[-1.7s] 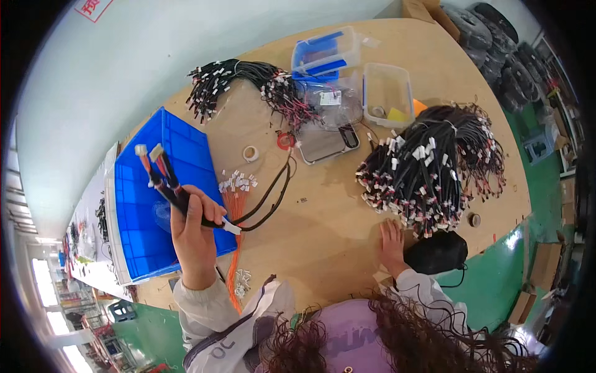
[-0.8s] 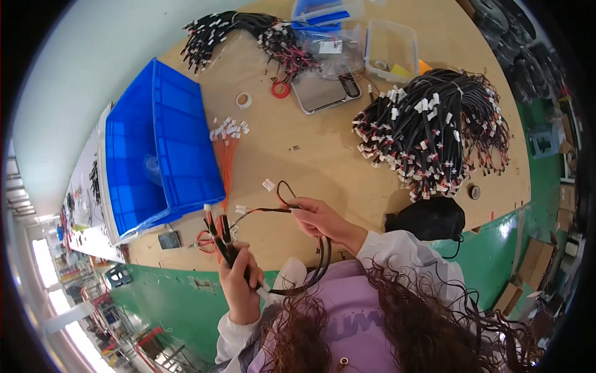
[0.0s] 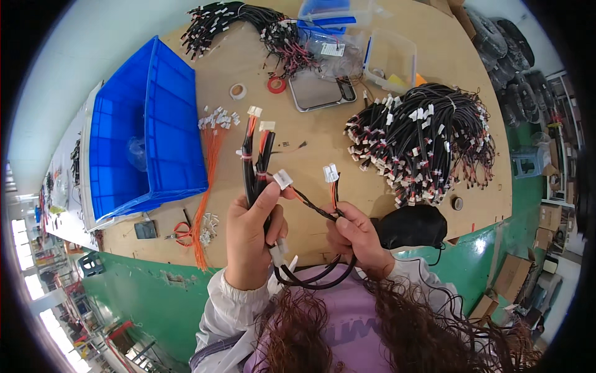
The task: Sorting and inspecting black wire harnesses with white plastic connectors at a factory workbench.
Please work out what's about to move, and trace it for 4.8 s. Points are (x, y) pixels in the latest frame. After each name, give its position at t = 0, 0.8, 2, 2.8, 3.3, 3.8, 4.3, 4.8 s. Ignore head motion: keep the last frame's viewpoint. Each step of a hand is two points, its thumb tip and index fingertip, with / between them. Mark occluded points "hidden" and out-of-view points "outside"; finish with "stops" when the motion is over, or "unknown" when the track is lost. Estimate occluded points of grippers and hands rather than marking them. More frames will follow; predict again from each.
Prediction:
black wire harness with white connectors: (321, 286) (349, 276) (349, 268) (343, 266) (381, 281) (378, 281) stops
black wire harness with white connectors: (312, 280) (343, 264) (341, 259) (341, 261) (372, 256) (362, 253) (354, 256) (362, 266)
left hand: (269, 183)/(278, 182) (306, 152)/(312, 149) (303, 187)/(317, 166) (327, 160)/(336, 149) (354, 169)/(358, 155) (343, 175)/(349, 163) (330, 174)/(340, 164) (333, 173)/(341, 167)
right hand: (335, 221)/(317, 209) (368, 213)/(348, 194) (355, 245)/(334, 224) (363, 250)/(341, 223) (374, 210)/(367, 207) (370, 205)/(373, 216) (373, 216)/(360, 219) (385, 212)/(358, 220)

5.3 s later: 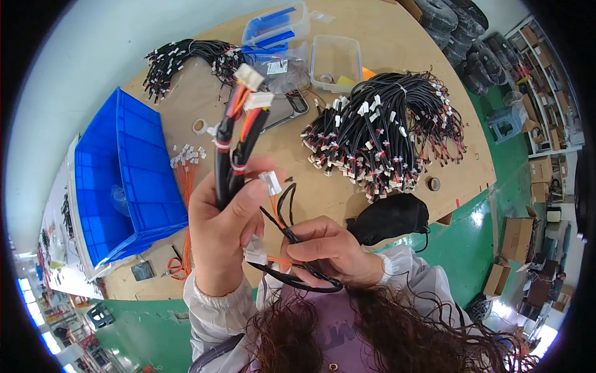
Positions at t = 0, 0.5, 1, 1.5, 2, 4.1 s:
black wire harness with white connectors: (303, 287) (296, 298) (294, 283) (287, 276) (290, 278) (295, 262)
black wire harness with white connectors: (293, 279) (291, 292) (291, 275) (282, 271) (285, 271) (290, 256)
left hand: (254, 178)/(259, 169) (249, 181)/(249, 183) (241, 199)/(248, 187) (245, 208)/(244, 187) (245, 204)/(244, 182) (250, 203)/(239, 181)
right hand: (293, 247)/(284, 265) (309, 241)/(311, 266) (300, 251)/(292, 264) (298, 248)/(289, 263) (296, 247)/(286, 263) (283, 214)/(294, 218)

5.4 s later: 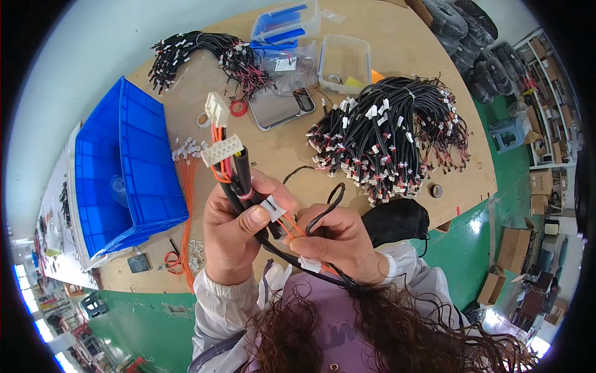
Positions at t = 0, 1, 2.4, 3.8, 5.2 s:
black wire harness with white connectors: (291, 261) (285, 262) (278, 254) (270, 241) hidden
black wire harness with white connectors: (284, 256) (278, 257) (272, 250) (272, 238) hidden
left hand: (261, 219)/(263, 188) (250, 215)/(256, 188) (244, 214)/(249, 195) (236, 186)/(231, 185) (211, 44)/(213, 52)
right hand: (295, 245)/(289, 243) (294, 246)/(279, 246) (283, 236)/(281, 240) (286, 199)/(289, 204) (291, 210)/(291, 209)

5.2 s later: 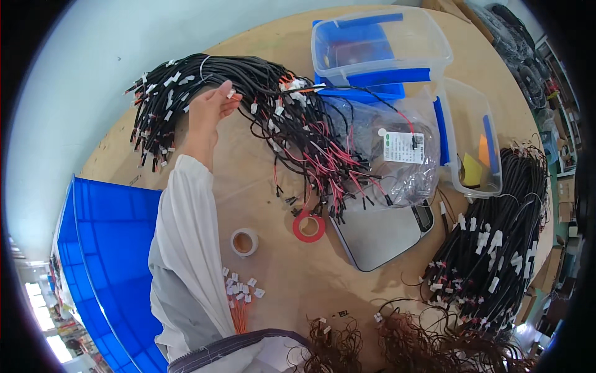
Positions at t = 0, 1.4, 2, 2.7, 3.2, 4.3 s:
left hand: (229, 81)/(234, 94) (380, 371)/(384, 369) outside outside outside outside
right hand: (361, 305)/(360, 304) outside outside outside outside outside

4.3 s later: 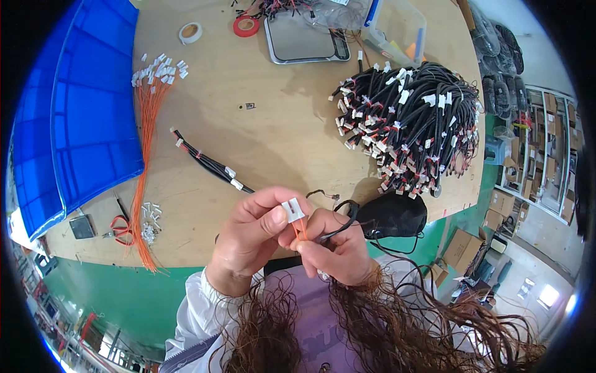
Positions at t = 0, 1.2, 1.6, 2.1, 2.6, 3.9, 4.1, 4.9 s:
black wire harness with white connectors: (242, 187) (239, 179) (257, 195) (273, 173) (246, 199) (290, 286) (296, 295) (312, 288)
black wire harness with white connectors: (233, 175) (232, 171) (249, 189) (273, 175) (259, 173) stops
left hand: (278, 210)/(305, 206) (273, 185)/(293, 180) (184, 157)/(179, 157) (139, 141)/(149, 136) (77, 152)/(87, 137) (250, 187)/(244, 147) (264, 200)/(259, 159) (290, 217)/(302, 212)
right hand: (298, 248)/(296, 246) (290, 214)/(283, 217) (310, 190)/(305, 199) (431, 169)/(414, 169) (383, 161)/(364, 162) (336, 184)/(323, 195) (339, 180)/(325, 188) (336, 193)/(319, 197)

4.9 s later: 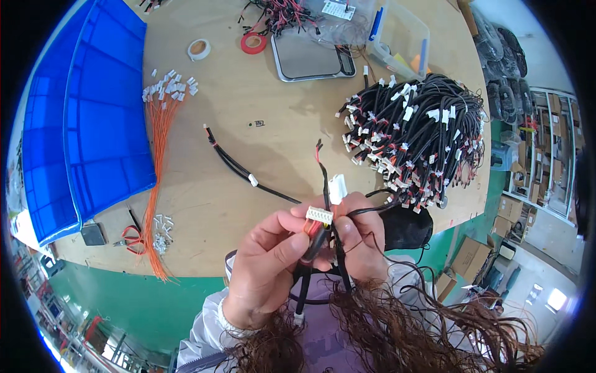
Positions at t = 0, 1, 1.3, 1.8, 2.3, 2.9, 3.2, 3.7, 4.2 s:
black wire harness with white connectors: (315, 301) (309, 304) (308, 304) (302, 296) (306, 298) stops
left hand: (295, 237)/(307, 232) (290, 233)/(292, 238) (293, 236)/(295, 239) (298, 247)/(300, 240) (301, 254)/(320, 205) (300, 257)/(316, 226) (304, 257)/(312, 221) stops
right hand: (338, 214)/(323, 217) (332, 208)/(322, 208) (321, 213)/(321, 205) (313, 218)/(317, 211) (312, 216)/(316, 213) (309, 225)/(311, 222) (301, 236)/(312, 229) stops

